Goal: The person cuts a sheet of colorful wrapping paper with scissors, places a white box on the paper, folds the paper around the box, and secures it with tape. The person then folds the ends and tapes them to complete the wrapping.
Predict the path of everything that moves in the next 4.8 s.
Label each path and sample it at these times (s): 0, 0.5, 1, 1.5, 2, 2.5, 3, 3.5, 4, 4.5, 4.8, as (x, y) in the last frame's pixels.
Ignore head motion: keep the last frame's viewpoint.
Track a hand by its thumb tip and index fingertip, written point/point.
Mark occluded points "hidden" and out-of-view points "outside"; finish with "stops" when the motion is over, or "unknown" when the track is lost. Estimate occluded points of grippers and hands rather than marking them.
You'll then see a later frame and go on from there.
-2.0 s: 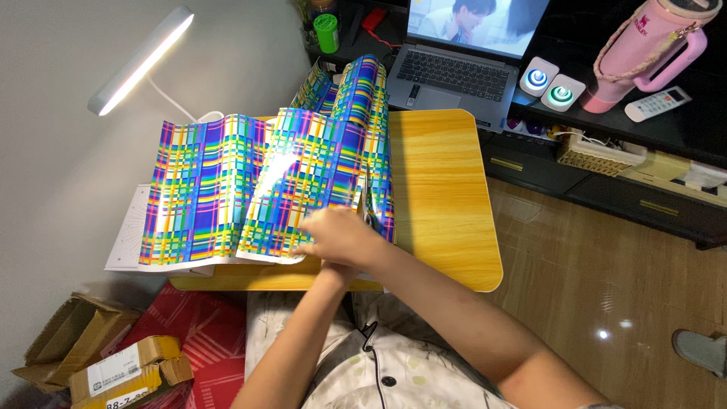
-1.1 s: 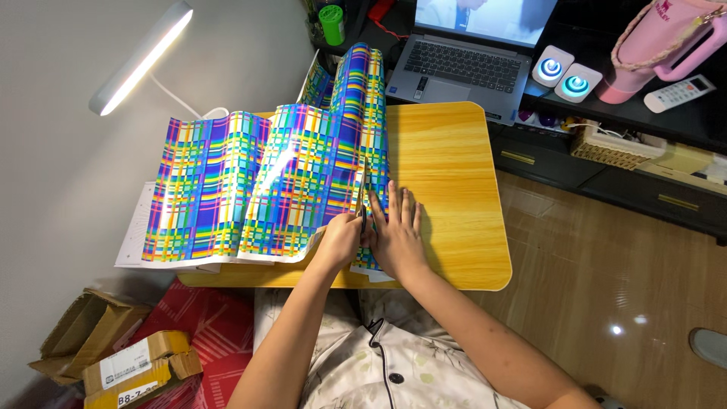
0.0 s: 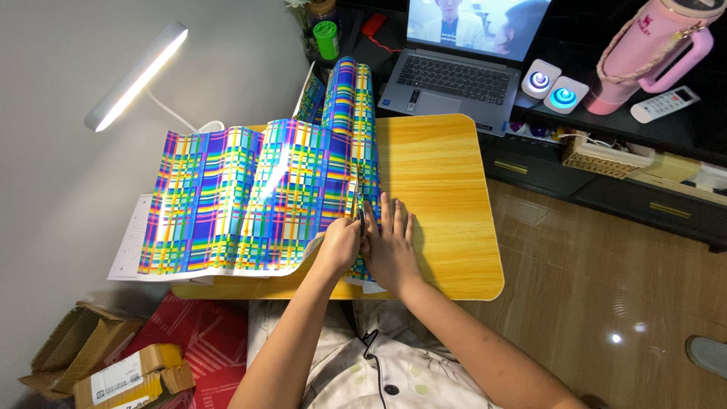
black-handled scissors: (360, 207) (357, 202) (359, 199) (357, 194) (359, 191) (358, 187) (360, 184) stops
left hand: (362, 221)/(366, 240) (360, 219)/(367, 233) (359, 212)/(366, 227) (357, 208)/(364, 222) (359, 205)/(365, 217) (359, 201)/(363, 216) (359, 194)/(365, 210) (358, 193)/(364, 209) (359, 195)/(366, 210) (360, 191)/(364, 207) (364, 201)/(364, 210)

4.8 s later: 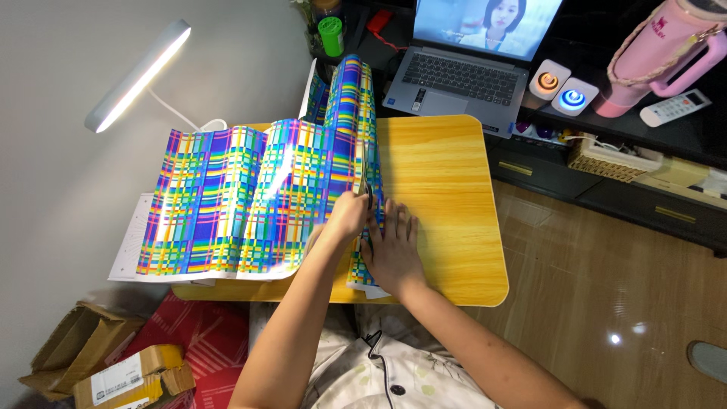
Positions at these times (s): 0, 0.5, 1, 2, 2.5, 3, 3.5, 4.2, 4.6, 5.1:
black-handled scissors: (365, 180) (349, 221) (345, 114) (408, 139) (379, 177) (366, 194) (336, 174) (327, 180) (324, 190) (311, 191)
plaid wrapping paper sheet: (251, 200) (251, 200) (282, 227) (298, 256) (296, 260) (295, 264) (289, 261) (289, 261) (308, 270) (308, 273)
plaid wrapping paper roll: (363, 139) (412, 184) (451, 202) (451, 202) (451, 202) (451, 202) (439, 197) (419, 145) (404, 177) (409, 181)
left hand: (367, 200)/(367, 209) (345, 228)/(346, 241) (344, 147)/(335, 152) (397, 154)/(396, 154) (366, 175)/(348, 184) (349, 201)/(327, 202) (344, 189)/(337, 192) (321, 196)/(305, 208) (321, 195)/(313, 211) (300, 206)/(269, 222)
right hand: (365, 242)/(374, 210) (439, 264)/(434, 239) (389, 208)/(400, 200) (414, 254)/(423, 246) (412, 239)/(412, 243) (418, 217)/(418, 224) (431, 197)/(442, 202) (427, 132)/(433, 129) (421, 134)/(420, 122) (426, 130)/(427, 123)

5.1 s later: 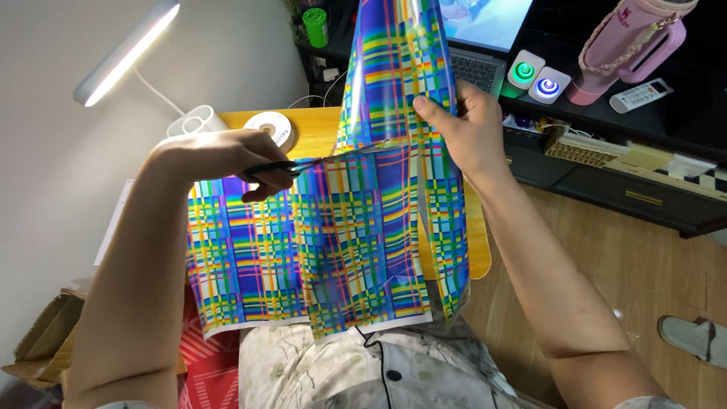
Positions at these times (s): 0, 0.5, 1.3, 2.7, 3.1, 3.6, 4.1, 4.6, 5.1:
black-handled scissors: (307, 165) (306, 167) (312, 168) (293, 180) (299, 196) (307, 208) (274, 231) stops
plaid wrapping paper sheet: (304, 244) (298, 246) (298, 250) (259, 340) stops
plaid wrapping paper roll: (409, 102) (395, 108) (379, 96) (404, 94) (533, 68) (441, 93) (300, 103) (267, 88) (319, 134)
left hand: (295, 179)/(264, 196) (293, 183)/(270, 202) (305, 182)/(285, 193) (280, 195)/(275, 212) (293, 221)/(279, 234) (306, 213)/(287, 209) (213, 142)/(209, 127) (133, 68)/(96, 49) (238, 110)/(230, 85)
right hand: (418, 103)/(419, 97) (402, 112)/(401, 106) (402, 109)/(397, 104) (424, 103)/(423, 99) (589, 55)/(596, 49) (459, 80)/(466, 77) (340, 154)/(379, 108) (408, 109)/outside (427, 75)/(435, 26)

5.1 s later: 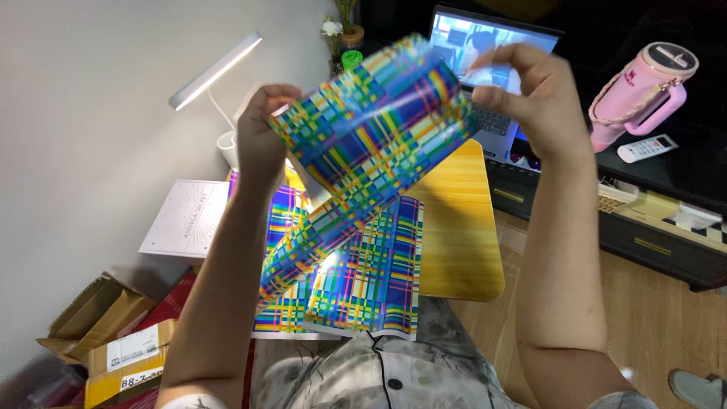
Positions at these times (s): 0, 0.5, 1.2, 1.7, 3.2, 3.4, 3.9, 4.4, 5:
plaid wrapping paper roll: (369, 142) (372, 158) (383, 183) (377, 209) (372, 209) (374, 183) (410, 218) (394, 193) (353, 181)
left hand: (298, 117)/(297, 96) (311, 126)/(309, 113) (308, 145)/(307, 116) (320, 181)/(323, 170) (326, 294)/(318, 283) (314, 262)/(269, 188) (401, 255)/(366, 192) (368, 219)/(345, 172) (372, 215)/(357, 158)
right hand: (469, 101)/(477, 63) (441, 151)/(440, 127) (468, 134)/(473, 131) (432, 192)/(429, 186) (430, 190)/(431, 183) (449, 171)/(460, 158) (453, 182)/(474, 148) (474, 147)/(476, 140) (369, 184)/(361, 171)

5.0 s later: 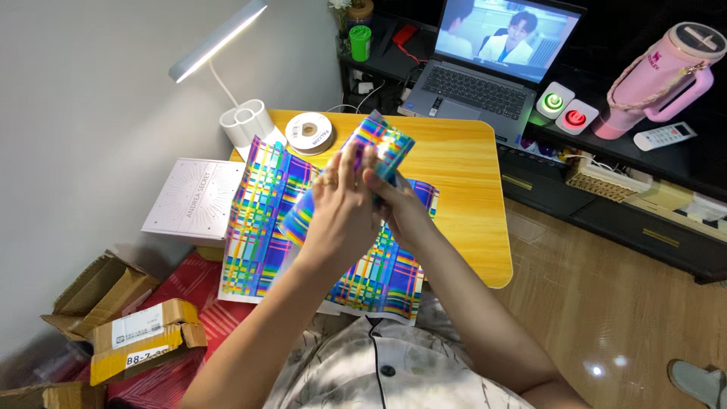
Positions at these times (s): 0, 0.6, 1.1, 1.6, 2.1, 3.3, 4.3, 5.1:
black-handled scissors: (343, 190) (343, 190) (343, 190) (343, 190) (352, 183) (565, 219) (528, 218) (561, 222)
plaid wrapping paper sheet: (290, 244) (290, 244) (290, 244) (290, 244) (314, 240) (412, 195) (405, 204) (450, 220)
plaid wrapping paper roll: (358, 170) (175, 190) outside (90, 315) stops
white gift box: (193, 199) (193, 199) (193, 199) (193, 199) (193, 199) (193, 199) (205, 204) (390, 179)
left hand: (377, 206)/(362, 147) (229, 205)/(190, 167) outside (81, 252)/(57, 259) (236, 239)/(228, 242) (518, 264)/(503, 247) (181, 224)/(168, 235) (349, 176)/(363, 170)
right hand: (374, 174)/(365, 161) (334, 163)/(302, 140) (205, 263)/(196, 247) (309, 271)/(310, 229) (346, 192)/(364, 173) (532, 225)/(552, 230) (508, 240)/(523, 236) (541, 238)/(550, 239)

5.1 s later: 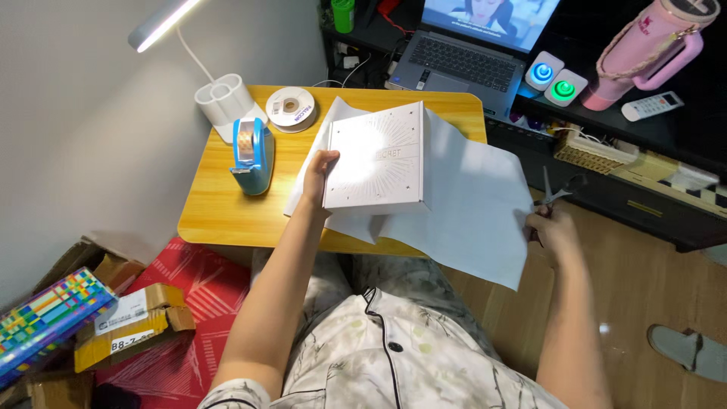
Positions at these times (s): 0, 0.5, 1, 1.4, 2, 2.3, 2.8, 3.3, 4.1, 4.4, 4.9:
black-handled scissors: (549, 200) (564, 211) (563, 211) (588, 191) (391, 184) (348, 187) (175, 198) (207, 182) (212, 190) stops
plaid wrapping paper sheet: (437, 199) (424, 195) (417, 196) (396, 191) (396, 191) (396, 191) (396, 191) (400, 188) (392, 188) stops
white gift box: (375, 157) (367, 169) (400, 171) (404, 171) (413, 171) (413, 171) (413, 171) (413, 171) (416, 171) (409, 152) (408, 163)
left hand: (332, 153)/(347, 147) (331, 144)/(341, 129) (367, 142)/(375, 139) (372, 138)/(367, 124) (367, 203)/(372, 210) (289, 191)/(300, 192) (187, 184)/(197, 177) (213, 179)/(207, 176) (392, 223)/(383, 169) (398, 206)/(380, 205) (406, 186)/(361, 142)
right hand: (528, 217)/(536, 217) (539, 230)/(554, 229) (536, 229)/(552, 230) (574, 192)/(565, 214) (398, 179)/(393, 214) (359, 197)/(351, 207) (346, 232)/(344, 236) (495, 202)/(506, 196) (460, 242)/(473, 219) (432, 250)/(447, 221) (424, 253)/(438, 227)

